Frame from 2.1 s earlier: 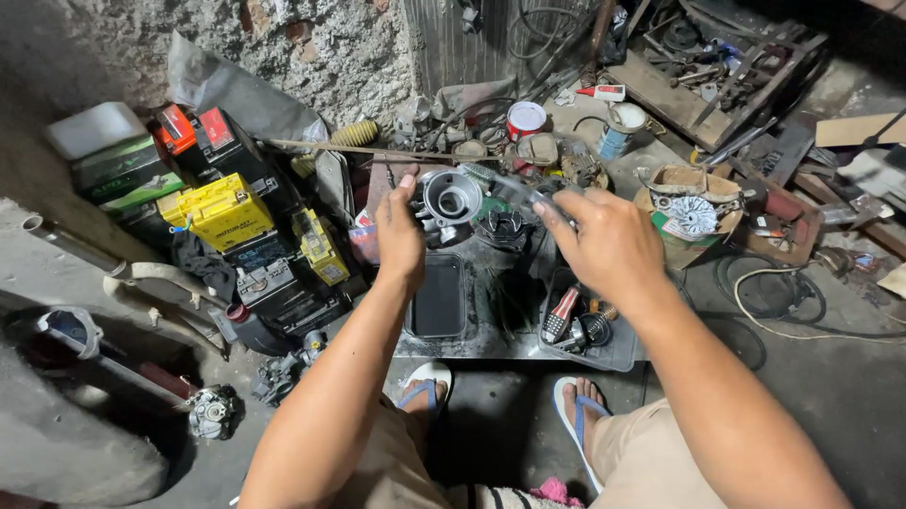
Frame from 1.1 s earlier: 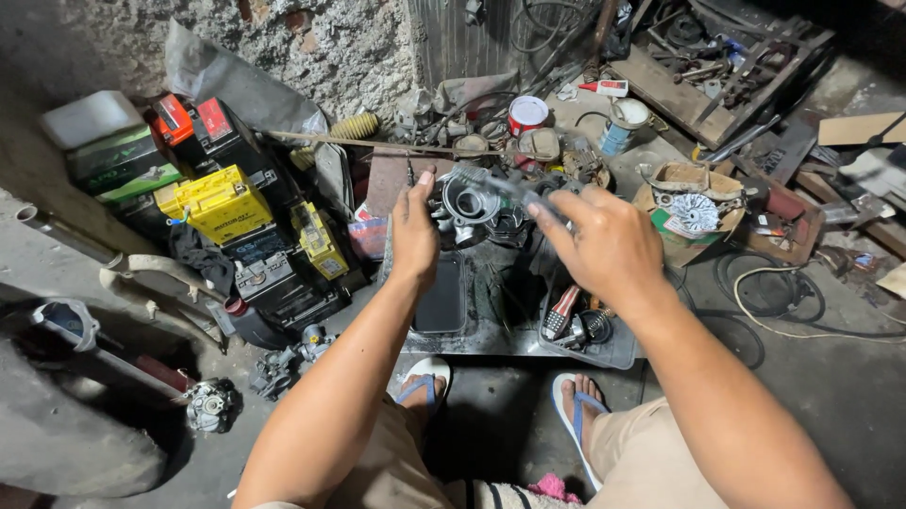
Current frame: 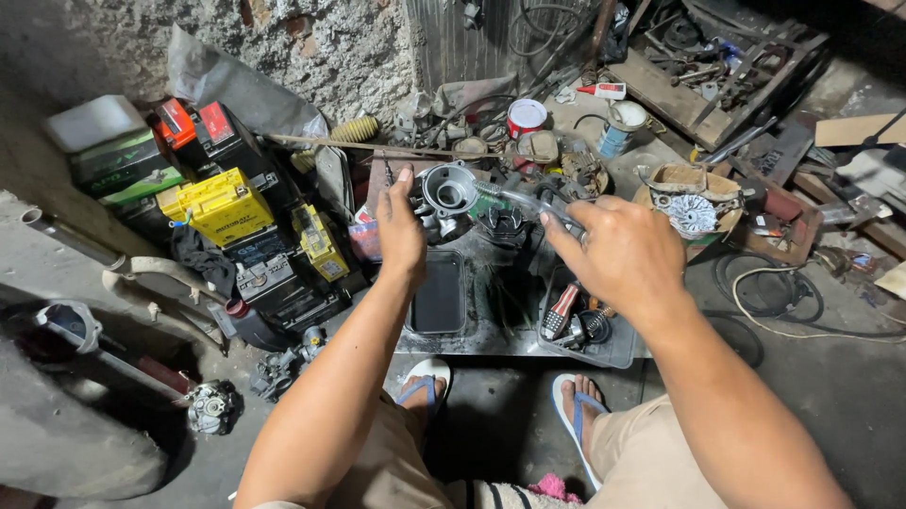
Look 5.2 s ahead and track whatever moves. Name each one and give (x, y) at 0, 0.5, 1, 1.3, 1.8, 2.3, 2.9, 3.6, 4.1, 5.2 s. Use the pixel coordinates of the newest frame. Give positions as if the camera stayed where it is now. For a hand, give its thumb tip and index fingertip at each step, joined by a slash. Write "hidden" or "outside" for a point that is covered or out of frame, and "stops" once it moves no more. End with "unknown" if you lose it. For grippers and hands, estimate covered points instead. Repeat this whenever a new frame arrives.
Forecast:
silver metal carburetor: (442, 198) (458, 208) (456, 204) (440, 197) (460, 209) (447, 201) (466, 212) (448, 202) (466, 210) (451, 201)
toothbrush with green bristles: (529, 204) (498, 216) (524, 192) (526, 205) (500, 214) (527, 195) (502, 213) (515, 220) (528, 192) (539, 196)
left hand: (401, 174)/(407, 184) (417, 177)/(422, 186) (411, 186)/(413, 192) (402, 170)/(408, 187) (422, 181)/(422, 188) (414, 168)/(420, 184) (432, 184)/(427, 190) (418, 170)/(408, 182) (426, 187)/(423, 192) (421, 176)/(415, 178)
right hand: (547, 224)/(571, 216) (518, 236)/(537, 225) (540, 214)/(558, 204) (543, 222)/(565, 219) (516, 234)/(538, 224) (545, 214)/(567, 210) (522, 235)/(543, 223) (532, 241)/(555, 236) (545, 214)/(568, 210) (551, 217)/(578, 214)

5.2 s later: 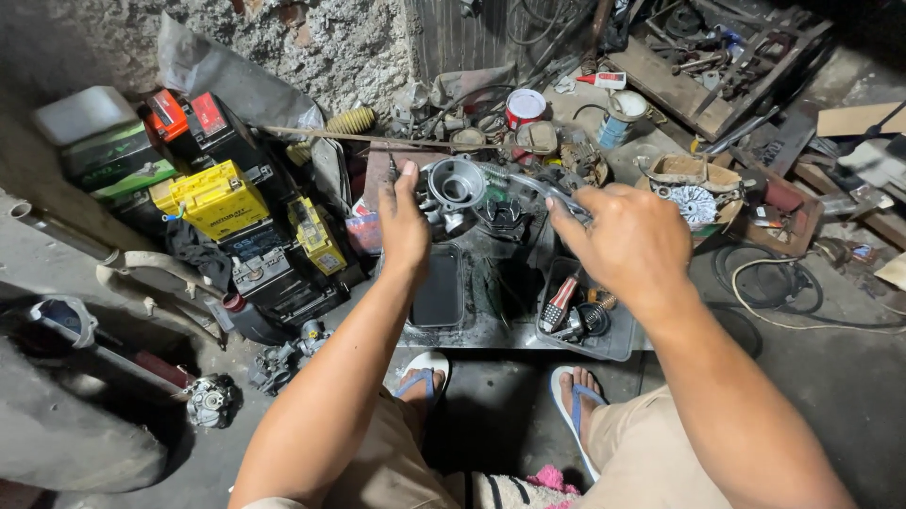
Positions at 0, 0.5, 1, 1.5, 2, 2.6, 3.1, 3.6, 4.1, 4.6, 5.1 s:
silver metal carburetor: (447, 192) (469, 204) (461, 199) (455, 197) (466, 202) (466, 202) (467, 202) (451, 195) (451, 197) (427, 191) (433, 195)
toothbrush with green bristles: (537, 187) (509, 204) (510, 217) (540, 191) (536, 184) (503, 202) (507, 197) (541, 184) (547, 156) (475, 282) (471, 274)
left hand: (416, 167)/(411, 170) (432, 181)/(415, 186) (420, 187)/(409, 182) (414, 176)/(400, 181) (437, 174)/(428, 165) (418, 190)/(411, 182) (429, 183)/(406, 185) (407, 177)/(401, 179) (402, 176)/(411, 177) (390, 166)/(410, 165) (393, 179)/(393, 160)
right hand: (549, 209)/(576, 206) (528, 228)/(552, 218) (526, 236)/(550, 230) (554, 208)/(583, 209) (554, 203)/(575, 203) (524, 229)/(546, 218) (528, 222)/(547, 212) (556, 201)/(581, 200) (567, 182)/(573, 173) (499, 287)/(499, 282) (496, 293)/(503, 292)

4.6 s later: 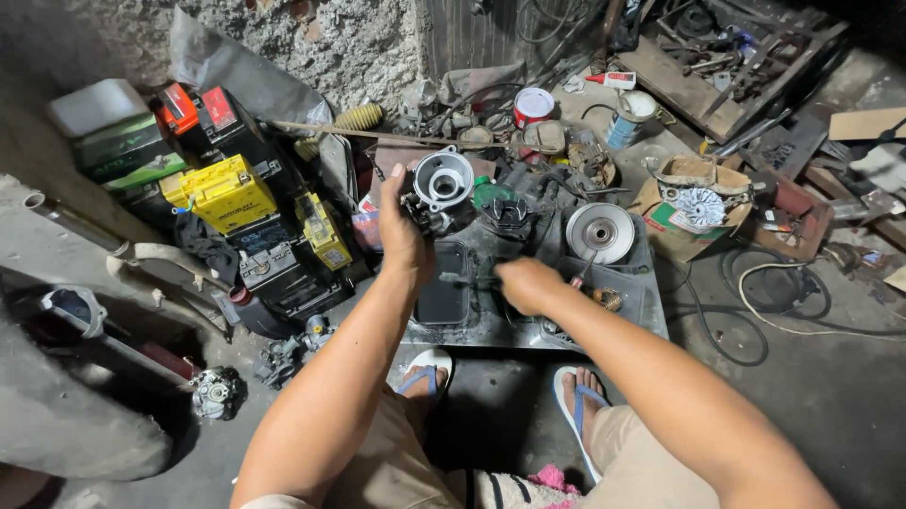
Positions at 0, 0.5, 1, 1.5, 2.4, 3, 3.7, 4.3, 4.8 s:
silver metal carburetor: (436, 188) (442, 191) (439, 189) (459, 191) (468, 198) (481, 219) (475, 205) (485, 248) (458, 192)
toothbrush with green bristles: (481, 280) (477, 272) (515, 231) (519, 182) (529, 201) (533, 209) (537, 204) (532, 232) (516, 208)
left hand: (400, 162)/(420, 162) (403, 175)/(403, 156) (402, 171)/(396, 152) (430, 176)/(401, 173) (439, 177)/(424, 154) (447, 189)/(452, 174) (450, 181)/(428, 169) (463, 215)/(468, 197) (428, 181)/(395, 154)
right hand: (505, 285)/(505, 281) (502, 291)/(509, 290) (528, 263)/(531, 256) (553, 205)/(556, 196) (559, 220)/(570, 210) (566, 214)/(574, 203) (558, 222)/(581, 217) (555, 232)/(569, 214) (532, 239)/(549, 241)

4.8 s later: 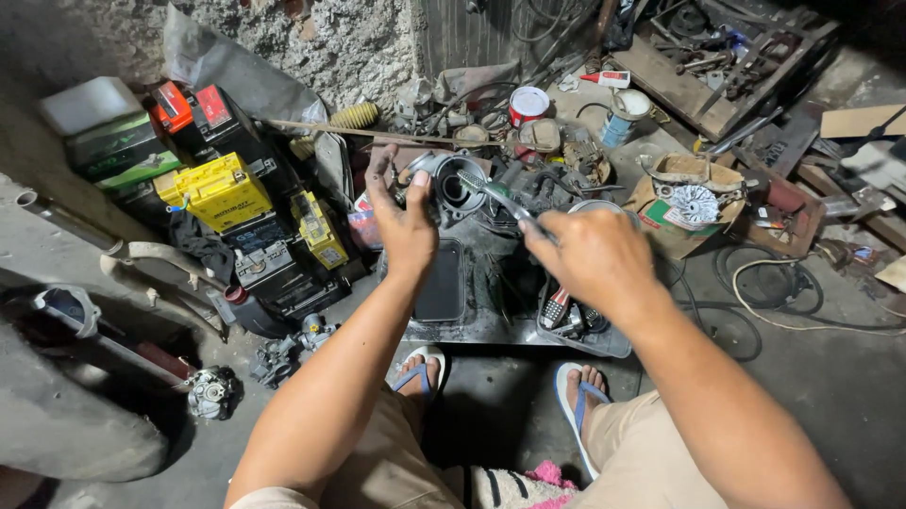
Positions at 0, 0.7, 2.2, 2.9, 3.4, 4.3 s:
silver metal carburetor: (452, 188) (423, 173) (464, 199) (458, 200) (463, 206) (467, 202)
toothbrush with green bristles: (510, 204) (520, 192) (523, 204) (525, 206) (530, 194) (530, 196)
left hand: (422, 176)/(389, 150) (384, 165)/(359, 143) (433, 184)/(411, 171) (427, 162)/(441, 171) (426, 167)/(434, 179) (434, 170)/(425, 186)
right hand: (525, 234)/(542, 236) (547, 228)/(549, 221) (545, 230)/(551, 220) (544, 230)/(551, 213) (555, 212)/(558, 204) (548, 214)/(561, 204)

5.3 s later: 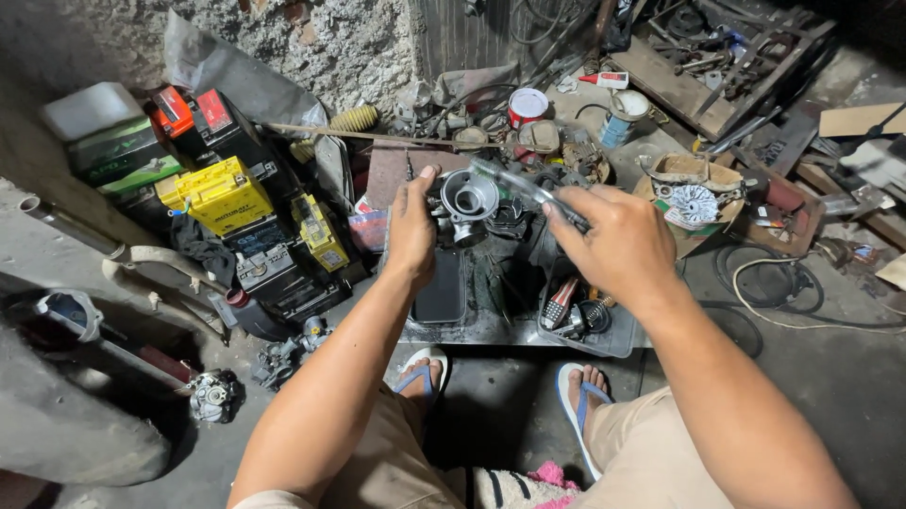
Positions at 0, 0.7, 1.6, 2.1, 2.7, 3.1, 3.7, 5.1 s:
left hand: (421, 169)/(426, 182) (412, 174)/(420, 169) (409, 167)/(435, 164) (401, 163)/(437, 166) (393, 169)/(435, 178) (390, 173)/(427, 184) (397, 181)/(435, 192) (396, 165)/(442, 172)

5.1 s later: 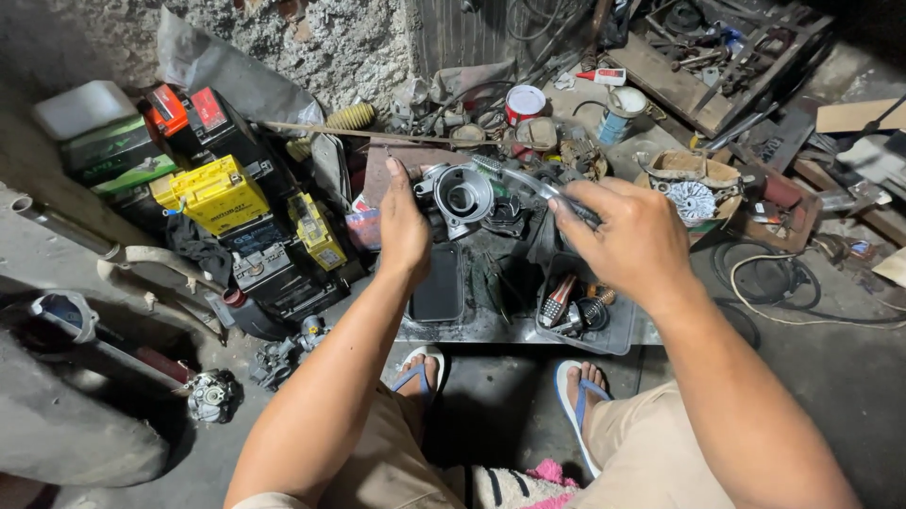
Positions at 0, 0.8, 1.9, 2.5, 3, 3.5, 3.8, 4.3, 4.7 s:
silver metal carburetor: (456, 199) (455, 199) (455, 198) (456, 199) (457, 199) (463, 203) (459, 200) (437, 187) (439, 187)
toothbrush with green bristles: (535, 185) (535, 185) (535, 185) (534, 186) (533, 184) (523, 205) (517, 205) (547, 161) (495, 268)
left hand: (391, 163)/(438, 169) (385, 166)/(430, 170) (391, 178)/(437, 186) (385, 171)/(425, 175) (385, 168)/(428, 174) (398, 164)/(438, 172) (394, 164)/(438, 170) (380, 158)/(415, 173) (414, 161)/(425, 163)
right hand: (559, 200)/(562, 194) (558, 202)/(564, 197) (554, 207)/(562, 197) (552, 208)/(562, 200) (554, 203)/(563, 197) (545, 220)/(553, 213) (543, 229)/(549, 218) (578, 190)/(578, 180) (503, 286)/(510, 285)

